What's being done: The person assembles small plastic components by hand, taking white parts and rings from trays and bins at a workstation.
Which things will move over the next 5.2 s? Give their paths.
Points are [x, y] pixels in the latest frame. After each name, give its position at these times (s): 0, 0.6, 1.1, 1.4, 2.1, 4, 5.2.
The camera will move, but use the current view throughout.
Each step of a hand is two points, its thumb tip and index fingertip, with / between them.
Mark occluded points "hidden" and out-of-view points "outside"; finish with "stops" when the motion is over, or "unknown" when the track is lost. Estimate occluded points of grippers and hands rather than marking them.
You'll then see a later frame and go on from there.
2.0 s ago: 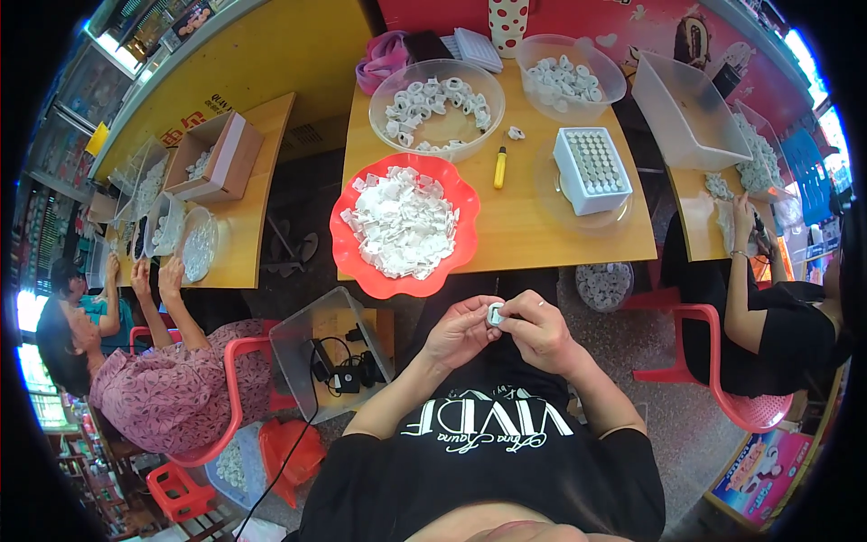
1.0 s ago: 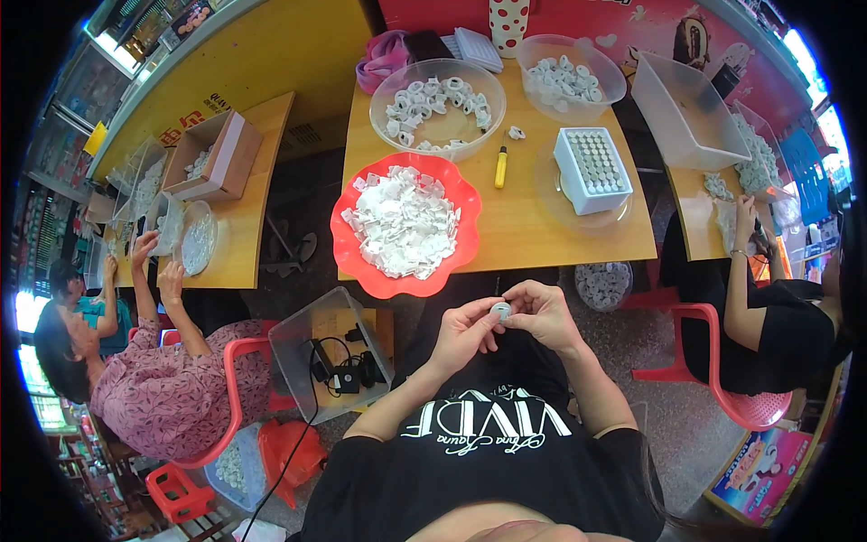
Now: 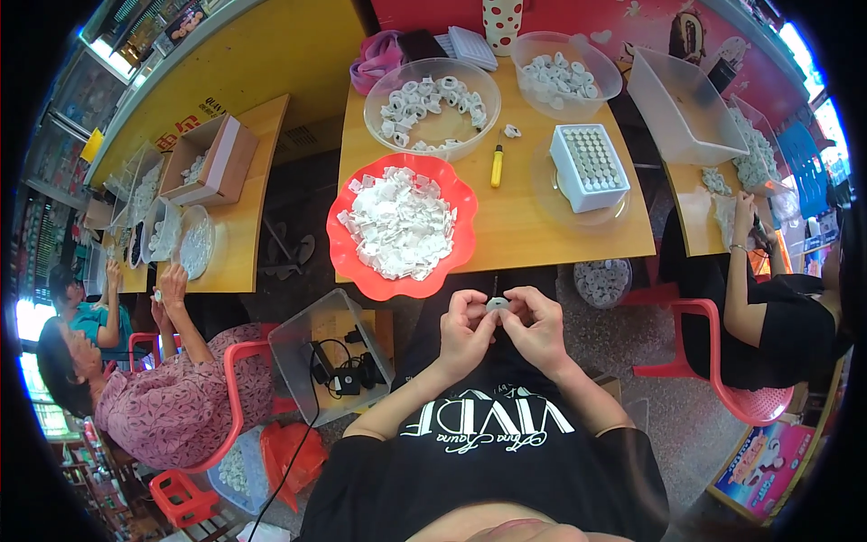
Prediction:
white plastic light-up ring: [497, 305] [499, 310] [498, 307] [522, 312] hidden hidden hidden
left hand: [496, 310]/[491, 299] [496, 321]/[488, 316] [499, 320]/[494, 311] [499, 332]/[498, 316] [495, 328]/[499, 313] [493, 327]/[499, 311] [496, 316]/[499, 305]
right hand: [506, 310]/[509, 300] [510, 317]/[515, 314] [511, 311]/[514, 311] [536, 299]/[537, 298] [480, 125]/[466, 108] [483, 144]/[470, 132] [510, 250]/[512, 218]

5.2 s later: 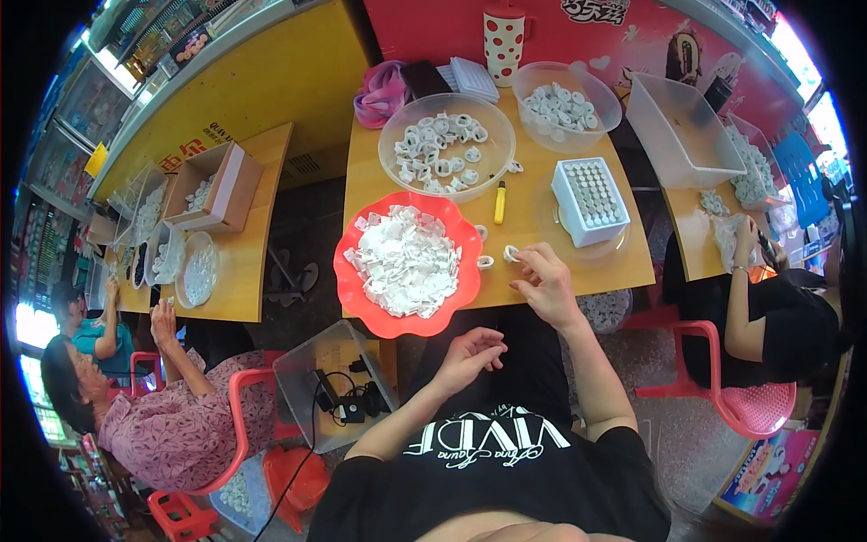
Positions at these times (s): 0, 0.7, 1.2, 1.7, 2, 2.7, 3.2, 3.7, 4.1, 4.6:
white plastic light-up ring: [511, 253] [511, 300] [508, 327] [502, 327] [506, 326] [505, 334] [505, 331] [504, 330] [503, 328] [504, 336]
left hand: [499, 350]/[503, 338] [489, 321]/[511, 316] [499, 337]/[510, 312] [487, 328]/[501, 311] [490, 326]/[506, 309] [492, 336]/[507, 319] [492, 337]/[506, 319] [493, 334]/[506, 316] [490, 331]/[504, 315] [494, 338]/[509, 321]
right hand: [513, 286]/[515, 256] [521, 305]/[521, 303] [529, 324]/[525, 316] [620, 216]/[622, 211] [613, 209]/[614, 205] [514, 336]/[514, 332] [528, 332]/[528, 322] [631, 221]/[633, 217] [613, 224]/[615, 224] [511, 340]/[513, 334]

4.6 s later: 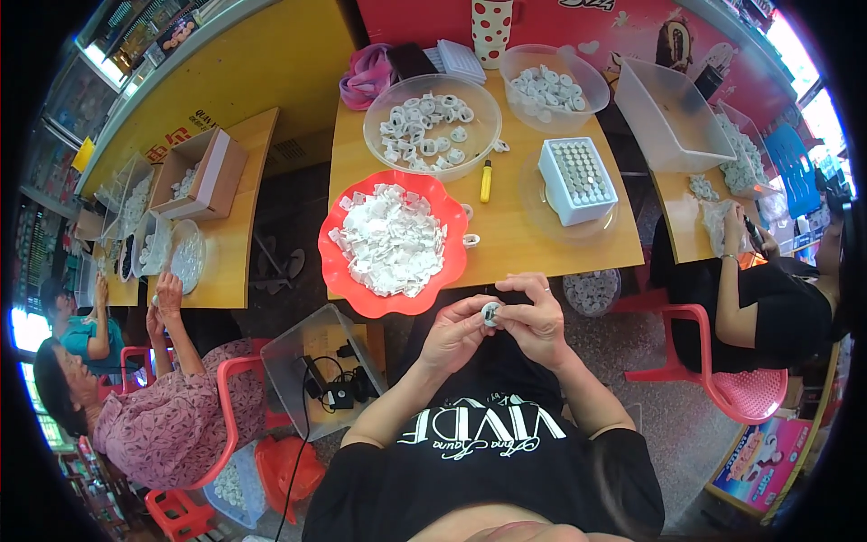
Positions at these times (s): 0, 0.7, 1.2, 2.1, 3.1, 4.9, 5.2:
white plastic light-up ring: [490, 314] [491, 320] [490, 323] [478, 340] [483, 319] stops
small white plastic cover: hidden hidden hidden hidden [519, 254] [483, 316] [482, 316]
left hand: [480, 316]/[495, 299] [483, 322]/[499, 309] [484, 324]/[499, 315] [483, 336]/[490, 336] [475, 325]/[487, 305] [468, 311]/[486, 308] [467, 312]/[483, 305]
right hand: [498, 319]/[499, 312] [496, 326]/[500, 319] [492, 324]/[497, 316] [420, 273]/[423, 267] [529, 266]/[533, 257] [494, 327]/[493, 321] [491, 322]/[492, 308]

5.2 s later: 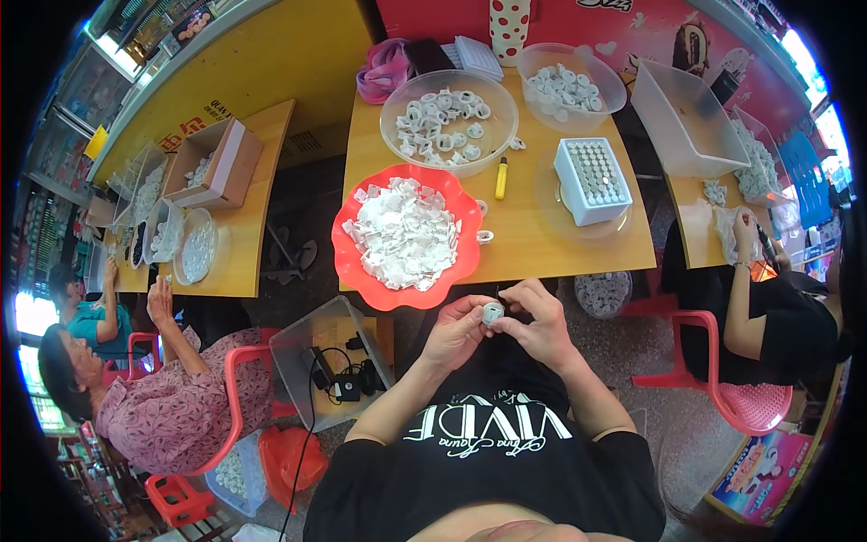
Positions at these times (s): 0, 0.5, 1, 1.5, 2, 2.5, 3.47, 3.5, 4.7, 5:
white plastic light-up ring: [492, 313] [501, 313] [500, 311] [499, 309] [502, 318] [501, 315] [583, 84] [581, 73] hidden hidden
left hand: [478, 309]/[494, 303] [495, 314]/[505, 302] [495, 316]/[501, 297] [499, 318]/[498, 298] [501, 330]/[491, 324] [499, 328]/[487, 316] [491, 323]/[492, 307] [492, 322]/[492, 307] [502, 332]/[505, 318] [502, 332]/[507, 318]
right hand: [501, 319]/[503, 305] [503, 322]/[503, 301] [508, 319]/[509, 295] [506, 316]/[512, 299] [511, 324]/[515, 322] [512, 321]/[512, 317] [600, 119]/[603, 98] [595, 115]/[597, 96] [457, 235]/[453, 232] [517, 240]/[518, 237]

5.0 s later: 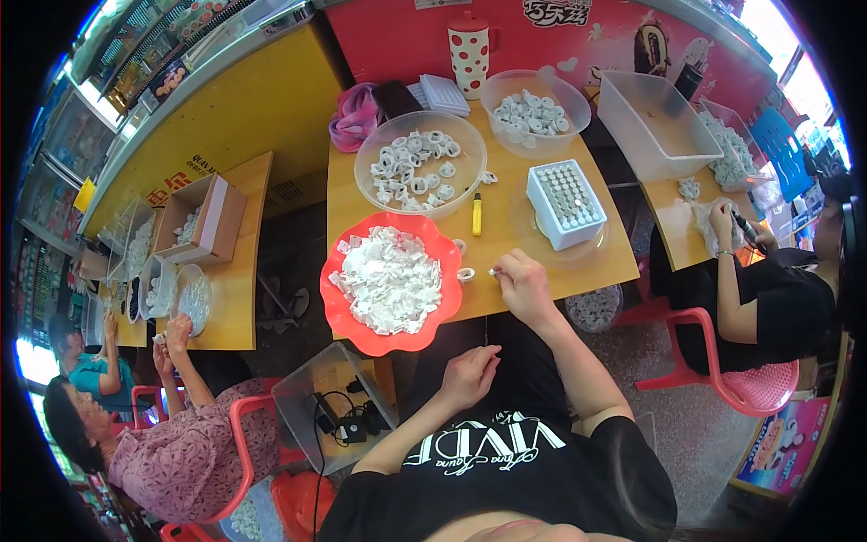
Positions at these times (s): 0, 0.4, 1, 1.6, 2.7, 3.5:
white plastic light-up ring: [459, 247] [459, 247] [460, 247] [497, 340] stops
left hand: [495, 362]/[498, 348] [492, 361]/[495, 349] [469, 354]/[463, 329] [482, 343]/[492, 322] [482, 346]/[496, 330] [483, 349]/[496, 334]
right hand: [498, 273]/[498, 270] [507, 266]/[507, 265] [468, 245]/[468, 243] [518, 322]/[521, 321] [508, 349]/[507, 343] [597, 237]/[598, 232]

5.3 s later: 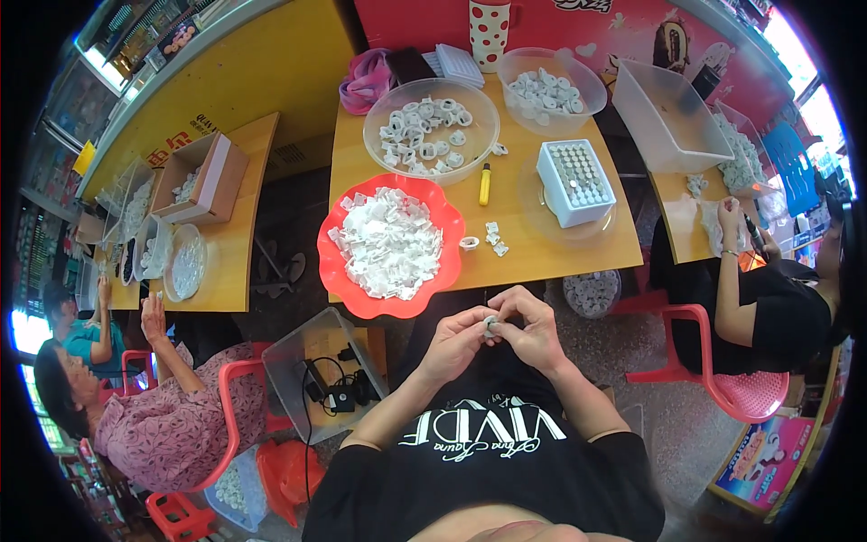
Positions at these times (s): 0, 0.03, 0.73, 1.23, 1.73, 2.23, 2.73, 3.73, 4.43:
white plastic light-up ring: [490, 325] [490, 325] [473, 314] [482, 319] [482, 321] [487, 323] stops
small white plastic cover: [501, 249] [501, 249] [502, 254] [490, 316] [484, 320] [487, 322] [487, 318] [490, 316] hidden
left hand: [484, 323]/[500, 316] [484, 323]/[500, 315] [456, 312]/[475, 305] [467, 308]/[485, 307] [467, 309]/[487, 311] [475, 317]/[488, 306] [483, 320]/[492, 306] [490, 326]/[482, 314] [488, 330]/[478, 323]
right hand: [493, 322]/[499, 319] [494, 320]/[500, 317] [510, 247]/[511, 246] [496, 327]/[498, 322] [489, 332]/[489, 326] [488, 332]/[489, 317] [494, 327]/[492, 315] [499, 321]/[499, 313] [503, 325]/[502, 318]

